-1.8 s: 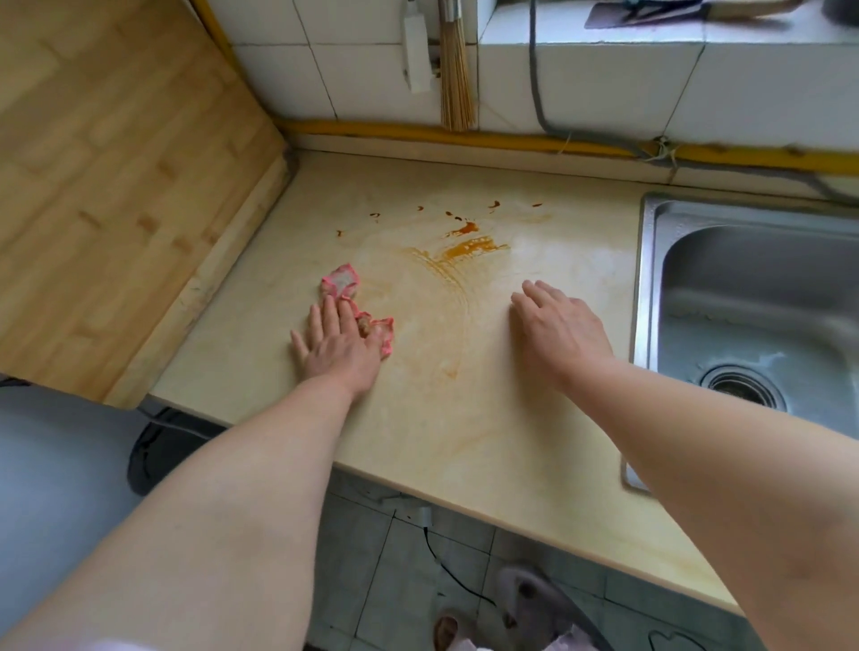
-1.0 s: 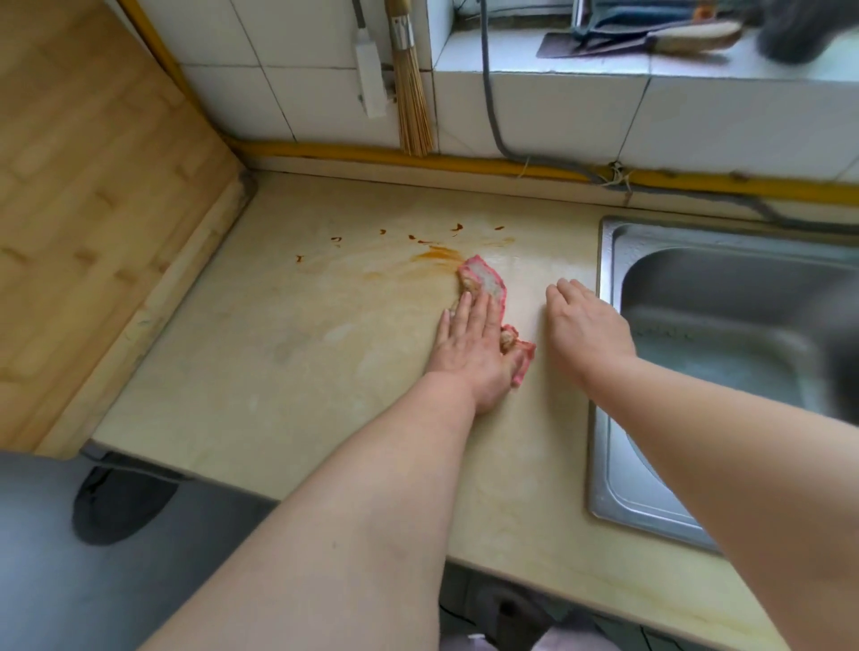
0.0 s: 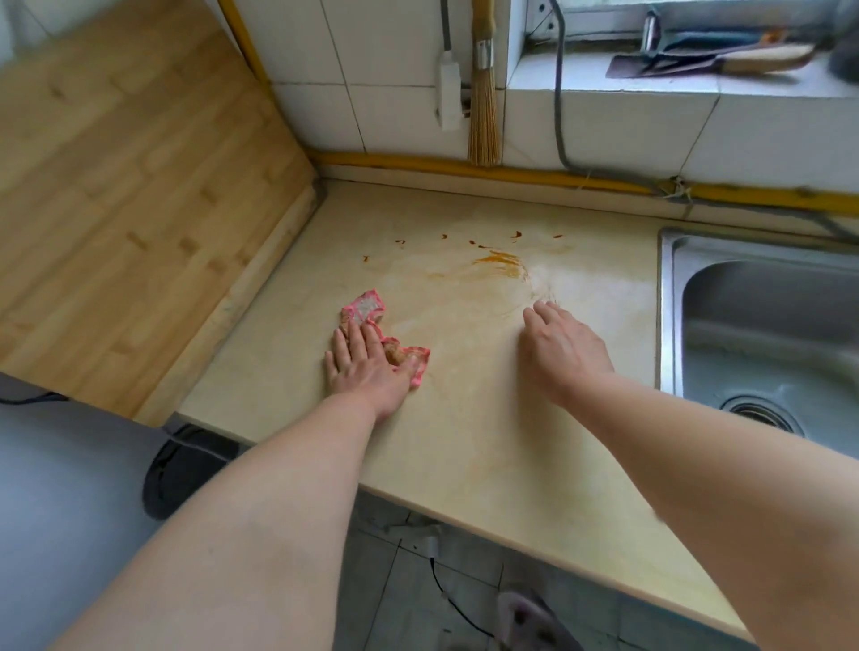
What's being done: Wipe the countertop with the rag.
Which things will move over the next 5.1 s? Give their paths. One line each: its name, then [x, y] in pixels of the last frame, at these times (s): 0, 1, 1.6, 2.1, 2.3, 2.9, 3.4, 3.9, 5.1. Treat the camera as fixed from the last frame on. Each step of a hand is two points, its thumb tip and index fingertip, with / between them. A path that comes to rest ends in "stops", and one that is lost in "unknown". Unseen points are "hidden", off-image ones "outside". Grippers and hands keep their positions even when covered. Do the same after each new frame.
pink-edged rag: [383, 336] [511, 229] [587, 276] [500, 286] [465, 295] [445, 363] [438, 350] [432, 298] [510, 287]
left hand: [414, 352]/[362, 319] [531, 246]/[505, 211] [594, 302]/[590, 255] [512, 311]/[493, 270] [481, 318]/[457, 280] [451, 348]/[459, 362] [359, 337]/[357, 328] [360, 298]/[357, 273] [395, 292]/[390, 270]
right hand: [547, 327]/[532, 318] [615, 264]/[604, 229] [617, 288]/[623, 254] [606, 315]/[597, 295] [597, 325]/[586, 309] [556, 346]/[544, 330] [449, 352]/[452, 314] [411, 312]/[411, 281] [489, 300]/[491, 268]

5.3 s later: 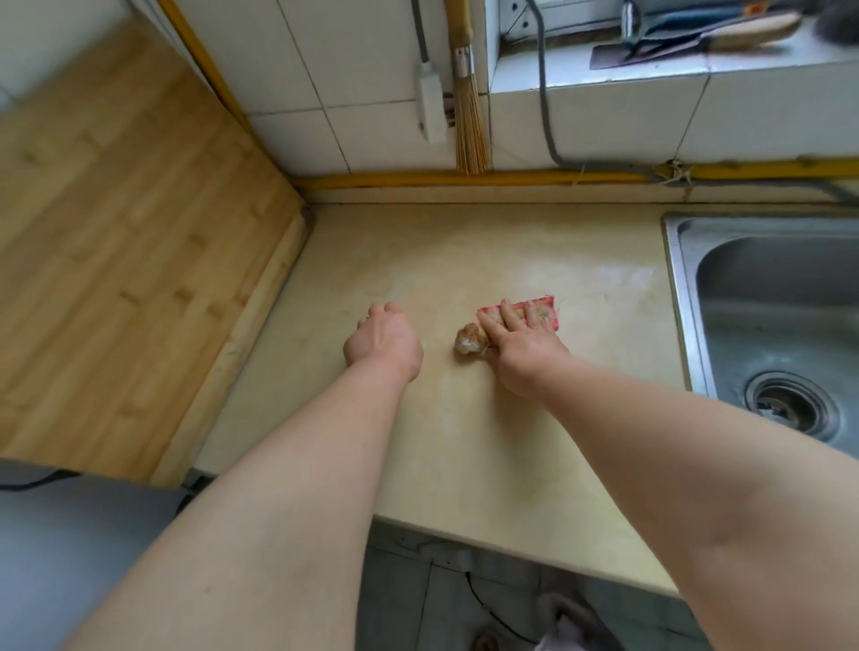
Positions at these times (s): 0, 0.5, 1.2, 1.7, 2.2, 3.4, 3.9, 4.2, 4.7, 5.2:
pink-edged rag: [505, 326] [567, 421] [579, 340] [540, 257] [397, 271] [421, 383] [400, 365] [422, 372] [569, 410] [389, 330]
left hand: [391, 334]/[383, 308] [448, 385]/[455, 367] [454, 331]/[468, 311] [398, 313]/[398, 283] [262, 384]/[266, 369] [334, 381]/[334, 363] [430, 379]/[424, 341] [457, 384]/[434, 348] [600, 443]/[588, 387] [419, 337]/[394, 307]
right hand: [490, 344]/[482, 306] [551, 439]/[544, 387] [568, 354]/[560, 312] [531, 274]/[521, 237] [386, 287]/[378, 259] [413, 403]/[400, 365] [610, 372]/[582, 345] [623, 374]/[608, 374] [641, 359]/[616, 353] [547, 307]/[548, 308]

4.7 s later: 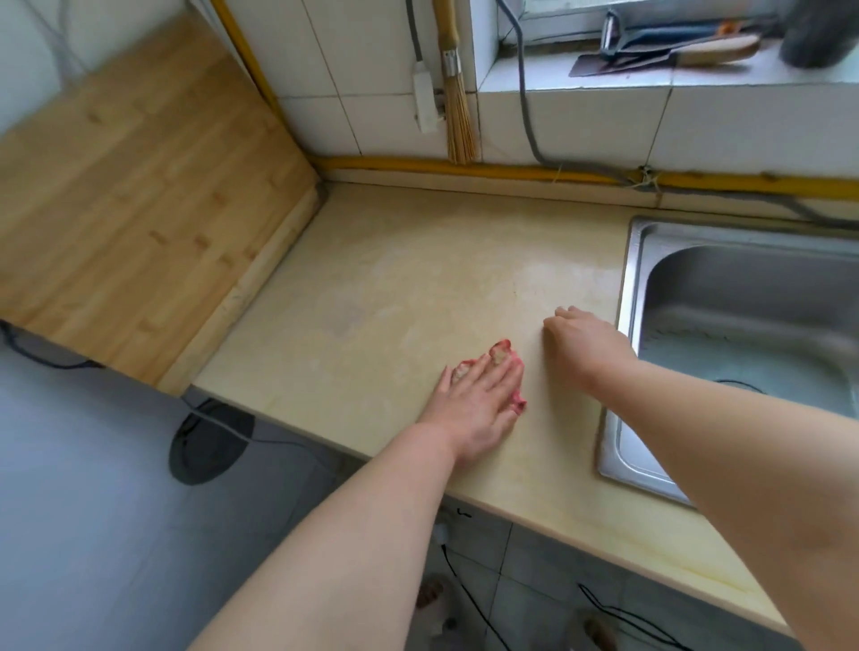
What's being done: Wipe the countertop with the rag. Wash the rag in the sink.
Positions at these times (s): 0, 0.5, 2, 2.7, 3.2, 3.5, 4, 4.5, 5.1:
pink-edged rag: [495, 372] [366, 292] [586, 305] [412, 381] [509, 450] [640, 529] outside outside outside
left hand: [515, 401]/[517, 355] [389, 301]/[374, 274] [610, 326]/[601, 285] [441, 393]/[417, 353] [535, 474]/[523, 419] [663, 560]/[666, 501] outside outside outside
right hand: [569, 337]/[553, 332] [501, 286]/[505, 288] [662, 327]/[631, 321] [629, 401]/[607, 396] [794, 515]/[757, 491] outside outside outside outside

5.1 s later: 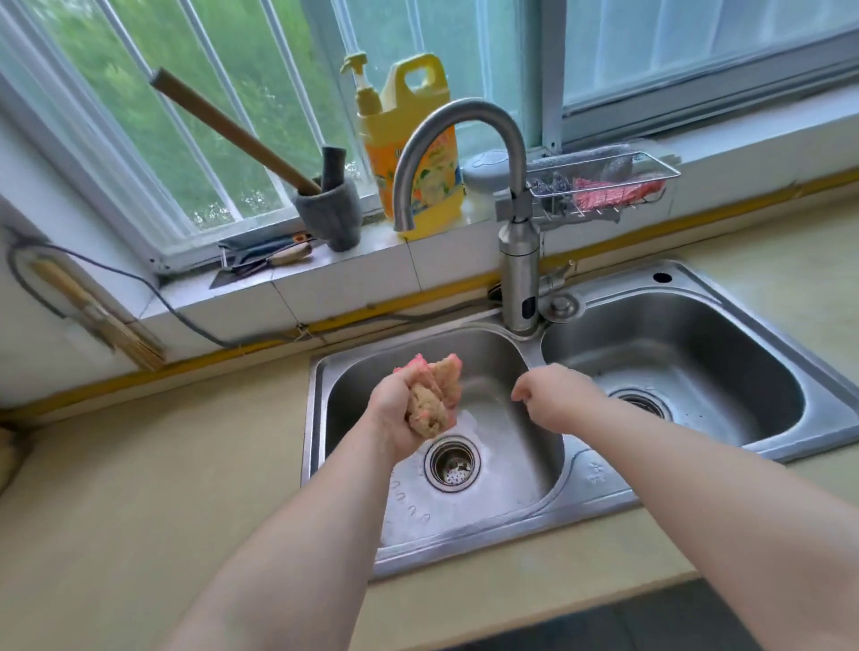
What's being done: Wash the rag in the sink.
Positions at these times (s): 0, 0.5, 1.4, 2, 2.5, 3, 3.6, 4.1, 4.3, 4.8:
pink-edged rag: [429, 392] [426, 337] [422, 331] [402, 328] [416, 339] [417, 355] [425, 367] [410, 361] [406, 341] [417, 356]
metal faucet lever: [557, 276] [557, 276] [557, 285] [563, 293] stops
left hand: [423, 361]/[456, 367] [409, 316]/[437, 314] [388, 320]/[421, 307] [372, 313]/[402, 305] [392, 324]/[411, 321] [408, 357]/[418, 347] [429, 360]/[435, 356] [387, 363]/[389, 361] [402, 346]/[383, 356] [379, 380]/[371, 376]
right hand: [535, 396]/[508, 392] [560, 319]/[551, 306] [566, 316]/[557, 317] [417, 337]/[408, 337] [434, 337]/[422, 340] [423, 342]/[408, 344] [424, 336]/[410, 352] [427, 334]/[399, 351] [413, 335]/[387, 340] [406, 351]/[401, 341]

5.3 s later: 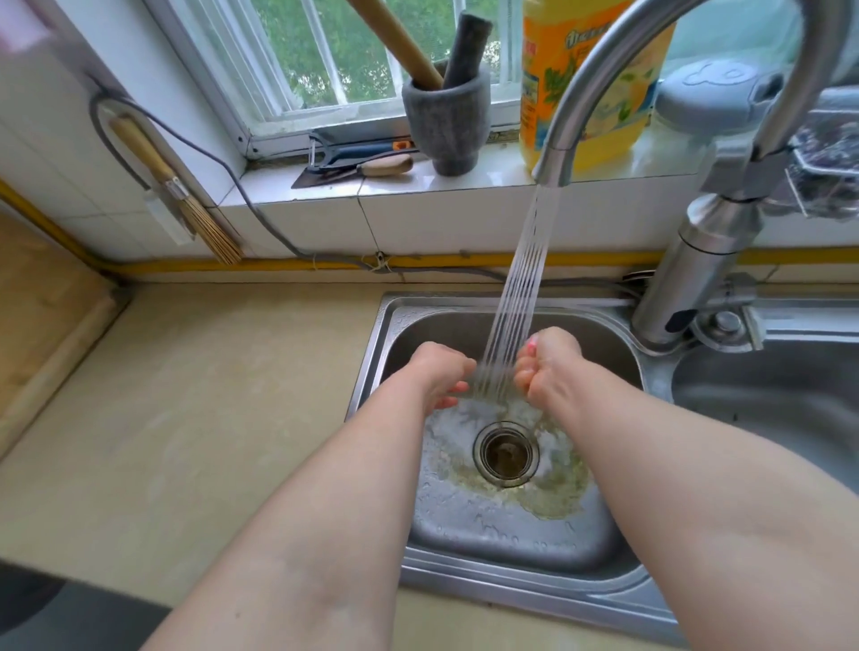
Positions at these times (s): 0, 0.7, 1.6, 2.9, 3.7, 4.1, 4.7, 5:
pink-edged rag: [532, 352] [510, 350] [495, 350] [507, 345] [509, 340] [529, 333] [500, 358] [507, 339]
left hand: [470, 365]/[471, 360] [448, 337]/[463, 332] [465, 336]/[485, 337] [495, 347]/[487, 344] [504, 360]/[498, 354] [440, 336]/[439, 335] [483, 342]/[509, 344] [475, 321]/[521, 326]
right hand: [533, 352]/[532, 345] [589, 312]/[544, 331] [525, 365]/[504, 339] [531, 327]/[491, 325] [501, 317]/[483, 321] [528, 308]/[516, 324] [565, 317]/[520, 341] [672, 346]/[645, 338]

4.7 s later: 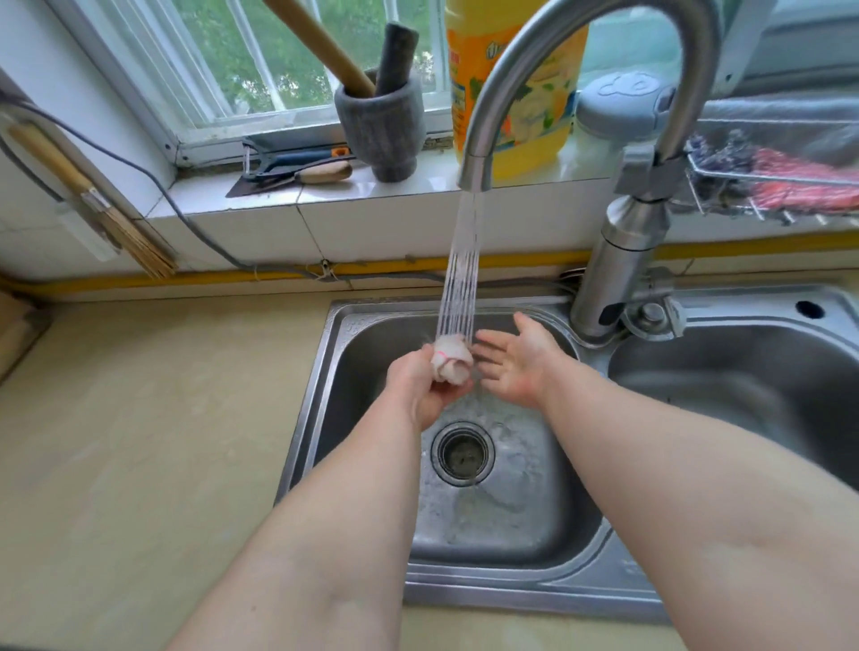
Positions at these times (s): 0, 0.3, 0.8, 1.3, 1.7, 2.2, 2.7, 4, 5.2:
pink-edged rag: [451, 360] [457, 341] [463, 344] [481, 354] [527, 349] [527, 328] [486, 325] [504, 351] [591, 93]
metal faucet lever: [671, 310] [671, 310] [674, 306] [683, 276] stops
left hand: [433, 345]/[459, 346] [424, 325]/[469, 327] [418, 325]/[469, 325] [457, 321]/[490, 337] [518, 343]/[541, 336] [451, 319]/[428, 326] [467, 327]/[454, 330] [537, 222]/[540, 243] outside/[587, 17]
right hand: [509, 316]/[470, 342] [608, 338]/[585, 332] [675, 334]/[661, 328] [711, 273]/[688, 279] [573, 317]/[545, 329] [513, 314]/[521, 311] [501, 307]/[482, 322] [544, 300]/[504, 251] outside

